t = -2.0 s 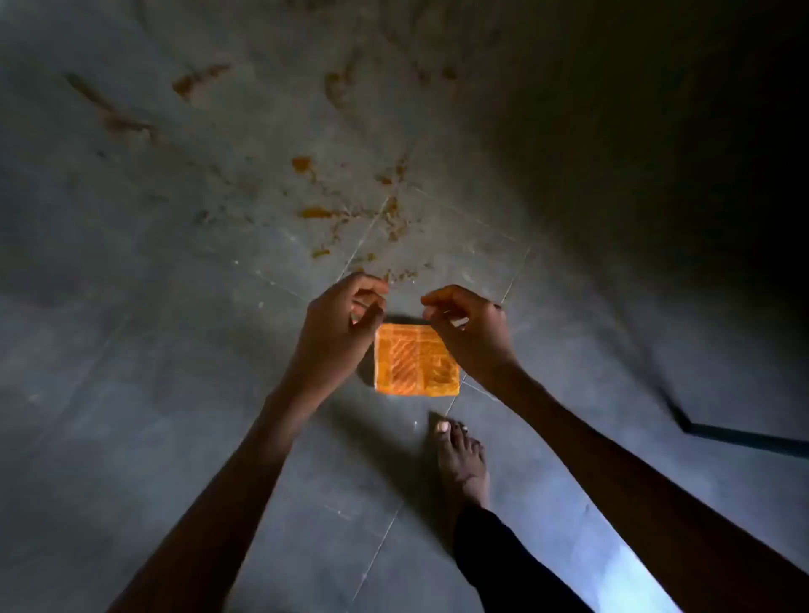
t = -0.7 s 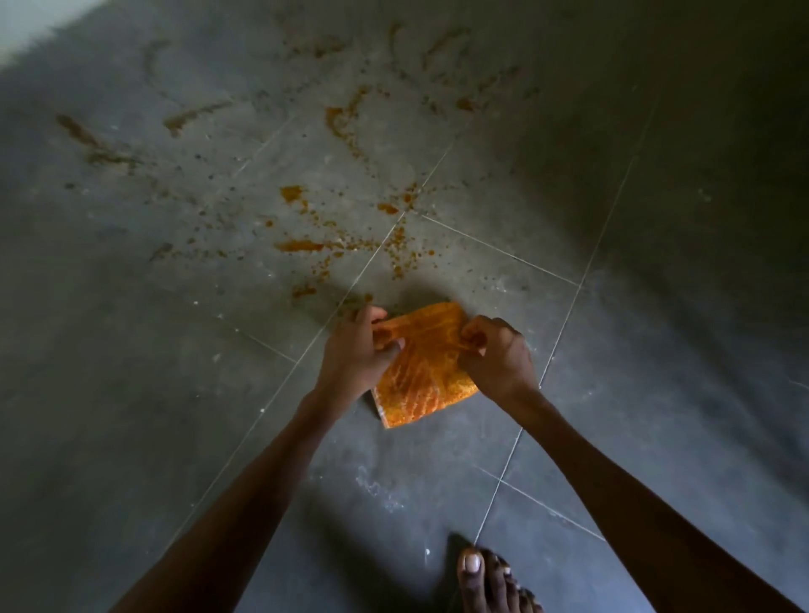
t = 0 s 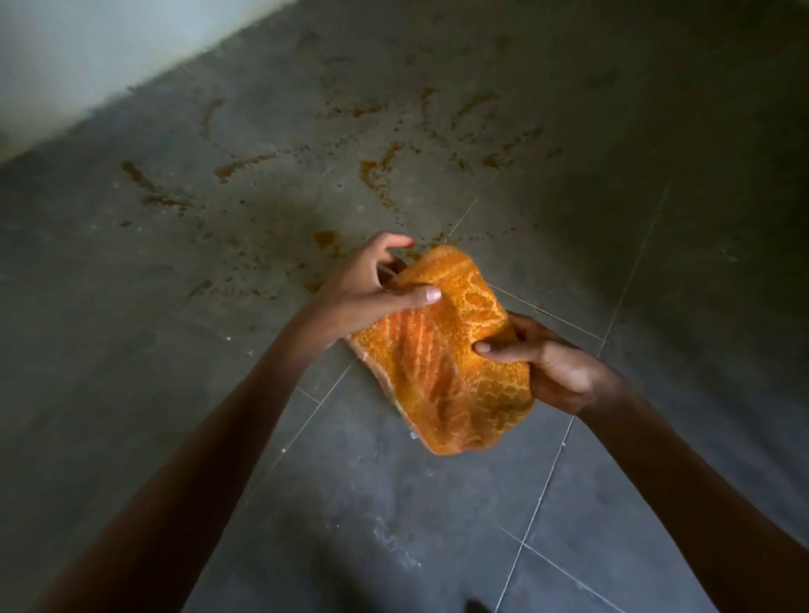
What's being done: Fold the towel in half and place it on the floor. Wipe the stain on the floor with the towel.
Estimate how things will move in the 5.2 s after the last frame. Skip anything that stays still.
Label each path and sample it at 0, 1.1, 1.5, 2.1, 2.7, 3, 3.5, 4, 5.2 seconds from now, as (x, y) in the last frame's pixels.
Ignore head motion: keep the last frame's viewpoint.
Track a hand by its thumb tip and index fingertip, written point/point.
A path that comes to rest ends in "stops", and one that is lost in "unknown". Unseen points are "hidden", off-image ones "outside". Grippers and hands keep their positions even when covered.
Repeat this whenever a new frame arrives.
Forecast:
orange patterned towel: (442, 354) (449, 389) (488, 389) (491, 318) (412, 375) (416, 290) (342, 295) (319, 238) (262, 316)
left hand: (440, 293)/(419, 251) (439, 356)/(391, 316) (436, 352)/(417, 344) (363, 378)/(321, 325) (347, 402)/(308, 330) (349, 399)/(309, 335) (351, 394)/(310, 351) (264, 382)/(281, 326) (139, 291)/(115, 273)
right hand: (472, 359)/(450, 326) (480, 398)/(519, 332) (592, 362)/(511, 345) (464, 345)/(469, 308) (377, 378)/(383, 330) (382, 284)/(402, 250) (315, 299)/(313, 262) (292, 250)/(286, 222) (236, 333)/(216, 306)

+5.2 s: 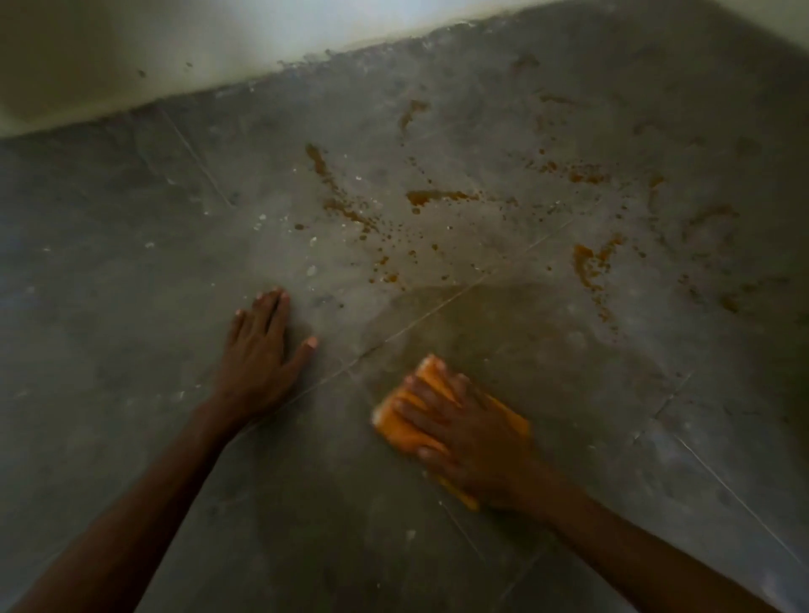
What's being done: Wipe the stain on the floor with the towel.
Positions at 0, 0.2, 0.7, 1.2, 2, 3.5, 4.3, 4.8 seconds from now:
orange patterned towel: (451, 430) (478, 327) (410, 268) (384, 229) (350, 178) (437, 229) (391, 144) (387, 146)
left hand: (312, 338)/(282, 294) (298, 333)/(281, 293) (277, 266)/(259, 234) (254, 251)/(222, 222) (255, 256)/(227, 223) (354, 214)/(335, 185) (352, 197)/(338, 171) (345, 198)/(336, 173)
right hand: (419, 446)/(401, 397) (444, 308)/(458, 272) (375, 250)/(390, 223) (352, 216)/(363, 184) (319, 165)/(324, 144) (411, 219)/(415, 190) (368, 135)/(365, 114) (364, 141)/(358, 118)

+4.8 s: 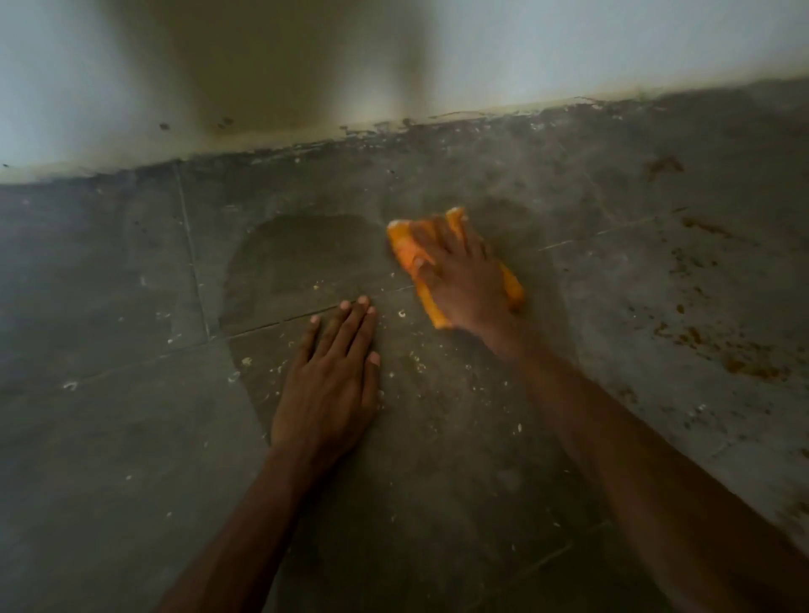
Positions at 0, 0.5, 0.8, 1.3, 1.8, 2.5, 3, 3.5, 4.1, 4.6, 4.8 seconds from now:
orange patterned towel: (453, 268) (453, 299) (557, 360) (679, 610) outside outside outside outside outside outside outside
left hand: (372, 354)/(369, 308) (370, 356)/(372, 311) (376, 361)/(374, 312) (578, 536)/(519, 428) (620, 607)/(561, 472) outside/(703, 608) outside outside outside outside outside
right hand: (422, 259)/(422, 223) (418, 296)/(413, 257) (524, 340)/(528, 300) (635, 592)/(613, 518) outside/(765, 562) outside outside outside outside outside outside

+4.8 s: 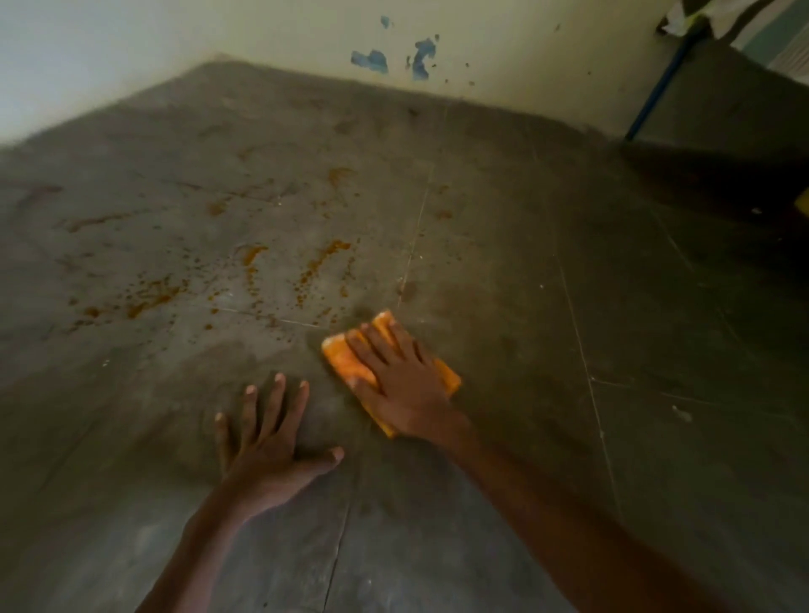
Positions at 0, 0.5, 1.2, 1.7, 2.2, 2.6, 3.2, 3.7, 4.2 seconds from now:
orange patterned towel: (391, 373) (319, 385) (276, 339) (186, 374) (96, 344) (32, 338) (91, 448) (140, 538) outside
left hand: (339, 450)/(300, 375) (301, 459)/(275, 391) (194, 508)/(135, 401) (19, 576)/outside (8, 584)/outside (9, 579)/outside (4, 578)/outside (41, 524)/(69, 527) outside
right hand: (353, 376)/(354, 331) (278, 393)/(272, 352) (233, 336)/(241, 306) (134, 384)/(140, 345) (38, 351)/(52, 317) outside (14, 480)/(31, 425) (127, 545)/(176, 505) outside

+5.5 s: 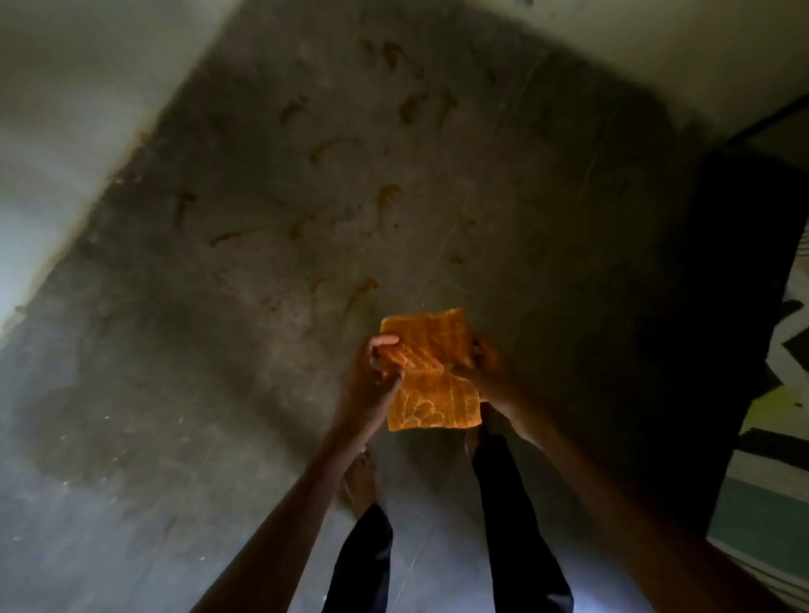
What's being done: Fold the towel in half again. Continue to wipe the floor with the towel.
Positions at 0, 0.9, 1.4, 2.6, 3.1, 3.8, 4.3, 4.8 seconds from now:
orange patterned towel: (430, 370) (456, 276) (471, 264) (480, 281) (521, 277) (516, 248) (472, 269) (401, 293)
left hand: (406, 370)/(397, 340) (426, 282)/(425, 268) (408, 279)/(410, 262) (411, 255)/(420, 235) (463, 250)/(461, 231) (431, 263)/(429, 246) (406, 287)/(408, 267) (371, 297)/(369, 278)
right hand: (442, 365)/(453, 347) (450, 292)/(452, 279) (456, 260)/(470, 238) (469, 282)/(475, 259) (514, 273)/(525, 255) (501, 238)/(520, 227) (456, 266)/(467, 246) (385, 298)/(386, 272)

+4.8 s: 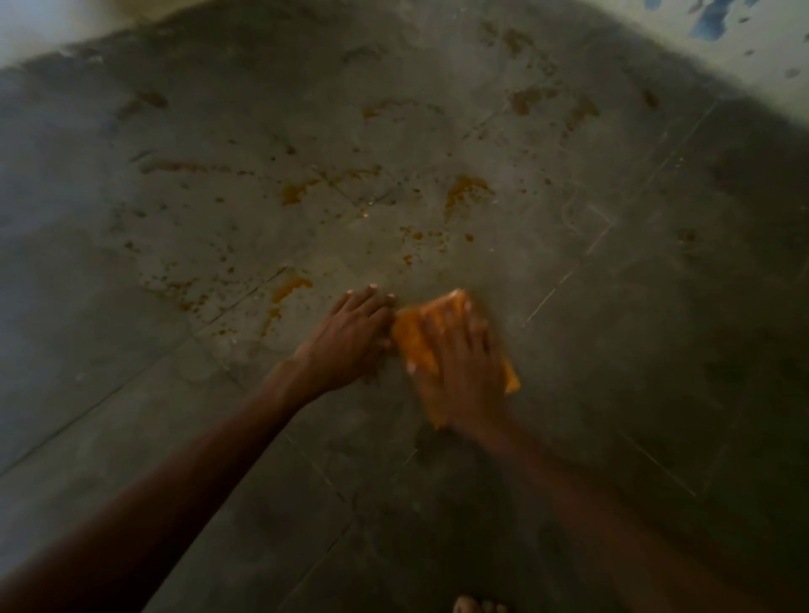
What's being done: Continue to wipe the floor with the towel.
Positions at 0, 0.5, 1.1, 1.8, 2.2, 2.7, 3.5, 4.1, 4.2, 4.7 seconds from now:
orange patterned towel: (453, 358) (346, 372) (277, 341) (150, 200) (164, 165) (143, 150) (317, 233) (311, 274) (364, 241) (411, 192)
left hand: (390, 346)/(398, 308) (209, 344)/(167, 292) (49, 263)/outside (40, 261)/outside (31, 262)/outside (28, 266)/outside (145, 226)/(131, 195) (245, 225)/(211, 193) (243, 225)/(211, 193) (247, 214)/(213, 187)
right hand: (416, 356)/(434, 307) (315, 387)/(310, 327) (256, 368)/(228, 314) (117, 209)/(114, 159) (132, 170)/(135, 126) (102, 150)/(121, 114) (288, 223)/(299, 190) (299, 296)/(275, 254) (360, 253)/(336, 215) (390, 190)/(397, 160)

